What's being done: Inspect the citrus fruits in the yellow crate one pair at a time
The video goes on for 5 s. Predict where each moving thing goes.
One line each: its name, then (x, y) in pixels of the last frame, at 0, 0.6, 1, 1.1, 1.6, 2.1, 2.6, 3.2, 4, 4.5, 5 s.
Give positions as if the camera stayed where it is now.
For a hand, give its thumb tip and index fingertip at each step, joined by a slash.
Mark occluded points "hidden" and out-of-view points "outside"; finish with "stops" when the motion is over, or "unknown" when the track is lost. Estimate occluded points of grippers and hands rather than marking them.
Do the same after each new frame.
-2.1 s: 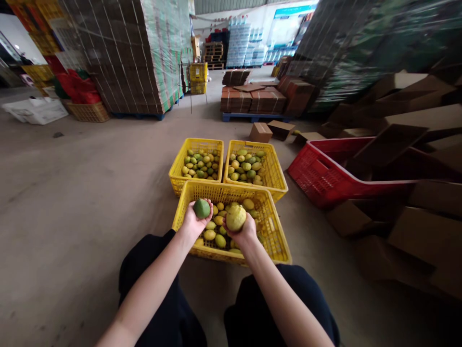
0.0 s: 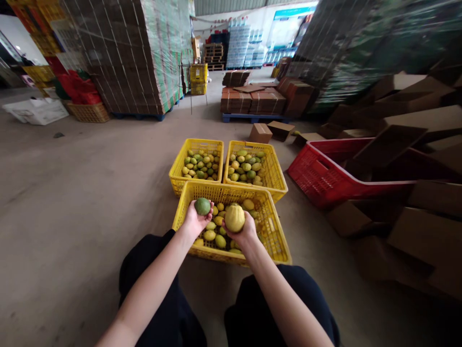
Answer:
small dark green citrus: (203, 206) (200, 203) (207, 204) (203, 205) (210, 204) (213, 205) (210, 201) (217, 201) (222, 204) (221, 197) (224, 198)
large pale yellow citrus: (235, 218) (252, 218) (250, 220) (250, 220) (242, 215) (243, 214) (238, 215) (246, 205) (241, 207) (241, 203) (243, 204)
left hand: (199, 201)/(207, 200) (199, 195)/(205, 196) (206, 194)/(208, 196) (203, 194)/(207, 198) (207, 198)/(216, 196) (207, 199)/(220, 202) (209, 195)/(208, 198) (225, 206)/(217, 193) (229, 210)/(224, 195) (221, 203)/(216, 190) (217, 196)/(214, 195)
right hand: (238, 209)/(232, 206) (255, 207)/(251, 210) (254, 209)/(251, 212) (253, 208)/(248, 212) (248, 210)/(241, 206) (249, 210)/(240, 207) (241, 206)/(241, 209) (233, 210)/(251, 200) (230, 212)/(243, 200) (238, 213)/(244, 202) (251, 207)/(251, 200)

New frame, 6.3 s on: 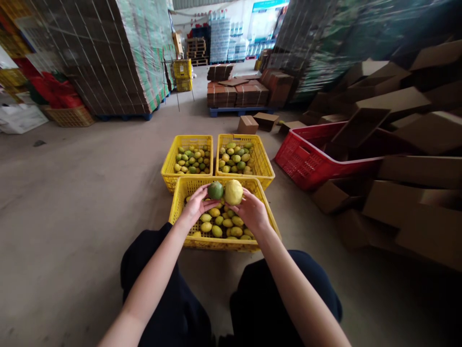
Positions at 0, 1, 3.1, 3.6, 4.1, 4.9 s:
small dark green citrus: (215, 191) (203, 194) hidden hidden hidden hidden
large pale yellow citrus: (233, 193) (236, 201) (244, 164) hidden hidden hidden
plump yellow lemon: (206, 227) (206, 227) (206, 227) (206, 227) (206, 227) (211, 215)
left hand: (209, 188)/(211, 186) (198, 186)/(211, 190) (174, 238)/(174, 235) (172, 239)/(174, 238) (208, 230)/(208, 226) (220, 216)/(217, 214)
right hand: (242, 192)/(238, 189) (240, 192)/(232, 195) (254, 172)/(251, 175) (228, 216)/(226, 216) (259, 199)/(258, 196) (276, 191)/(275, 190)

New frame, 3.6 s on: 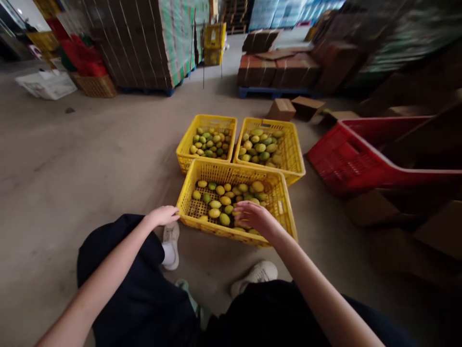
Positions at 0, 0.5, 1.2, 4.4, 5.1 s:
plump yellow lemon: (214, 213) (214, 213) (223, 202) (134, 268) (160, 288)
half-green, half-yellow lemon: (257, 203) (257, 203) (257, 203) (252, 196) (241, 189)
left hand: (180, 218)/(182, 217) (218, 216)/(218, 212) (232, 205)/(230, 202) (95, 287)/(119, 300) (167, 267)/(174, 274)
right hand: (243, 207)/(241, 206) (287, 194)/(286, 191) (313, 188)/(312, 186) (255, 204)/(256, 196) (243, 196)/(245, 191)

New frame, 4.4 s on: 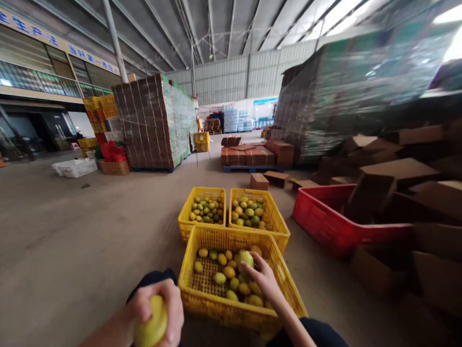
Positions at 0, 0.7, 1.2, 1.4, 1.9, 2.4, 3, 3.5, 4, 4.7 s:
plump yellow lemon: (151, 322) outside (207, 231) (207, 243) (218, 245) (214, 244) (215, 243) (220, 251) (225, 246) (232, 244)
half-green, half-yellow lemon: (245, 261) (233, 252) (228, 237) (234, 249) (234, 246) (230, 245) (237, 246) (222, 239) (217, 234) (217, 241)
left hand: (137, 315)/(145, 340) (173, 334)/(180, 343) (205, 222)/(209, 220) (206, 231)/(211, 231) (213, 231)/(222, 236) (213, 229)/(214, 228) (213, 230)/(214, 229) (217, 234)/(222, 239) (211, 222)/(216, 223) (215, 230)/(221, 231)
right hand: (242, 261)/(243, 256) (229, 251)/(231, 248) (227, 237)/(229, 232) (228, 249)/(233, 240) (227, 248)/(233, 236) (225, 241)/(228, 237) (232, 236)/(233, 234) (210, 256)/(218, 236) (218, 252)/(226, 231) (225, 249)/(231, 233)

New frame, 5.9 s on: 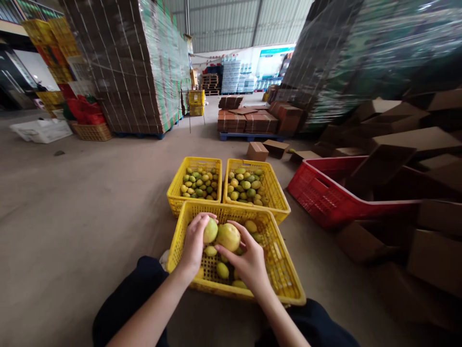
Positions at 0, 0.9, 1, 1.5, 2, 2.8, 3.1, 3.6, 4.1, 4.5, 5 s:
plump yellow lemon: (228, 237) (232, 237) (232, 238) (229, 238) (240, 240) (238, 241) (247, 225) (247, 225) (243, 224) (239, 226) (237, 224)
half-green, half-yellow lemon: (209, 230) (211, 231) (212, 231) hidden hidden (221, 234) (223, 225) (224, 224) (220, 218) (218, 218) (216, 218)
right hand: (216, 244)/(226, 223) (221, 244)/(230, 221) (221, 245)/(231, 223) (216, 246)/(226, 223) (241, 222)/(234, 227) (240, 222)/(237, 232) (239, 227)/(245, 214) (237, 233)/(249, 213) (247, 226)/(247, 218) (236, 231)/(236, 221) (243, 227)/(241, 223)

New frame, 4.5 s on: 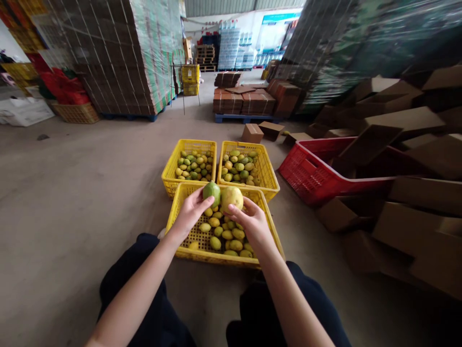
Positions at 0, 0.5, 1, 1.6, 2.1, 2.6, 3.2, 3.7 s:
left hand: (215, 196)/(213, 187) (213, 197)/(210, 190) (205, 190)/(205, 190) (209, 194)/(212, 192) (209, 194)/(211, 192) (211, 194)/(209, 191) (214, 198)/(211, 194) (208, 192)/(207, 196)
right hand: (228, 205)/(229, 197) (235, 201)/(233, 198) (240, 199)/(237, 193) (227, 204)/(226, 197) (229, 207)/(230, 194) (231, 205)/(231, 195) (229, 202)/(227, 198) (240, 197)/(231, 199)

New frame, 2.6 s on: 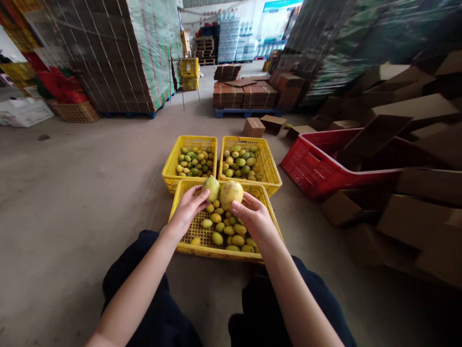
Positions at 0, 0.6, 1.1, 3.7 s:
half-green, half-yellow lemon: (211, 189) (211, 194) (212, 193) (196, 192)
left hand: (211, 190)/(209, 187) (214, 194)/(212, 190) (208, 188)/(208, 193) (196, 189)/(203, 187)
right hand: (232, 201)/(231, 190) (230, 198)/(228, 193) (241, 192)/(232, 195) unknown

